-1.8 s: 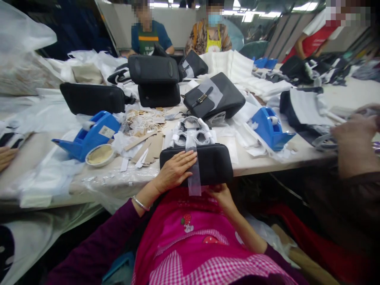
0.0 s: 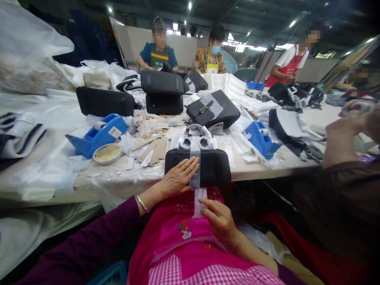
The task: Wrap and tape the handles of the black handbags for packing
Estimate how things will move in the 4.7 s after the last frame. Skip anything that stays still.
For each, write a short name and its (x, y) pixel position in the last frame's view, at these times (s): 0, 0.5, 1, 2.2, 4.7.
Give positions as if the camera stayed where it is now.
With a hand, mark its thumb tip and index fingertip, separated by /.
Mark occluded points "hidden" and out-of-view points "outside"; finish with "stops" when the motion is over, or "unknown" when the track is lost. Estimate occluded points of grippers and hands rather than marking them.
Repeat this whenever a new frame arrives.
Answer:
black handbag with wrapped handles: (198, 165) (199, 155) (201, 156) (195, 151) (197, 150)
translucent white wrapping strip: (198, 187) (200, 174) (201, 176) (196, 153) (200, 153)
left hand: (193, 190)/(201, 166) (199, 178)/(201, 157) (201, 171)/(202, 158) (193, 172)/(200, 164) (202, 166)/(209, 154)
right hand: (207, 212)/(201, 215) (209, 200)/(201, 199) (207, 204)/(200, 205) (199, 152)/(197, 158) (281, 147)/(282, 152)

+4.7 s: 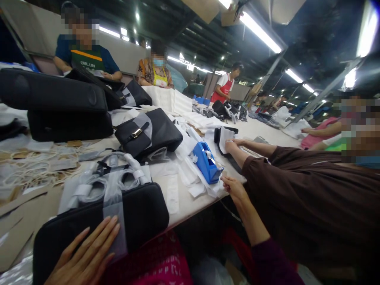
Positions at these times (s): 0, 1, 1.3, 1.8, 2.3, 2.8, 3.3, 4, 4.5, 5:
black handbag with wrapped handles: (104, 223) (110, 227) (111, 227) (111, 225) (113, 226) (102, 226) (108, 228) (103, 224) stops
translucent white wrapping strip: (115, 223) (92, 248) (92, 243) (92, 232) (96, 226) (74, 229) stops
left hand: (114, 252)/(123, 229) (105, 261)/(115, 233) (104, 259)/(116, 233) (105, 258)/(116, 231) (106, 259)/(117, 231) (57, 257)/(71, 226) (40, 254)/(28, 228) (15, 173)/(38, 167) (32, 151)/(37, 150) outside
right hand: (222, 178)/(225, 183) (104, 211)/(110, 211) (97, 211)/(107, 213) (105, 194)/(100, 186) (111, 192)/(111, 182) (136, 173)/(144, 167) (129, 184)/(142, 175) (136, 165)/(143, 164) (129, 162)/(133, 162) (32, 121)/(25, 103)

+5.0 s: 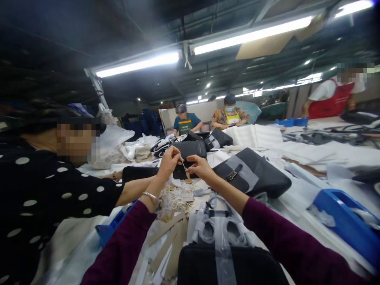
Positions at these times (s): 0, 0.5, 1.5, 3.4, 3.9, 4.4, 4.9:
black handbag with wrapped handles: (227, 260) (227, 260) (227, 260) (227, 260) (227, 260) outside outside
brown hang tag with string: (188, 175) (197, 196) (223, 194) (224, 190) (220, 198) (215, 205) (215, 214)
left hand: (181, 156)/(180, 155) (189, 163)/(191, 162) (213, 182)/(208, 180) (222, 210)/(225, 204) (216, 208)/(210, 200) (212, 213)/(212, 206) (206, 210)/(213, 210)
right hand: (189, 171)/(187, 162) (195, 181)/(193, 182) (232, 191)/(236, 197) unknown

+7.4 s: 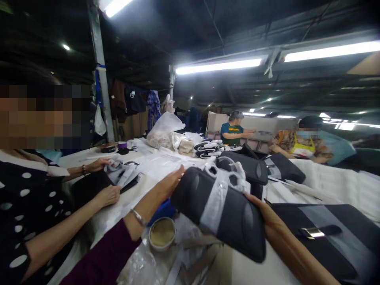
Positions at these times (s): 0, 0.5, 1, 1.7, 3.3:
black handbag with wrapped handles: (218, 206) (184, 170) stops
black handbag with gold buckle: (327, 241) (327, 241) (327, 241) (327, 241) (332, 236)
left hand: (186, 168)/(190, 176) (152, 218)/(155, 218) unknown
right hand: (243, 196)/(239, 197) (197, 163)/(197, 164) (240, 205)/(236, 199) outside (356, 260)/(332, 240)

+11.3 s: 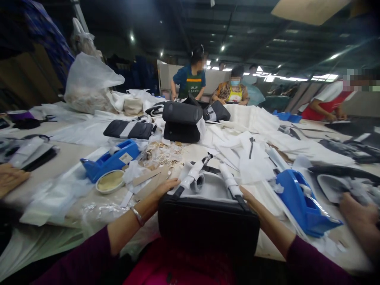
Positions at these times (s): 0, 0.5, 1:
black handbag with gold buckle: (208, 214) (206, 208) (208, 203)
left hand: (183, 183)/(185, 184) (184, 187)/(188, 179) (184, 183)/(189, 177)

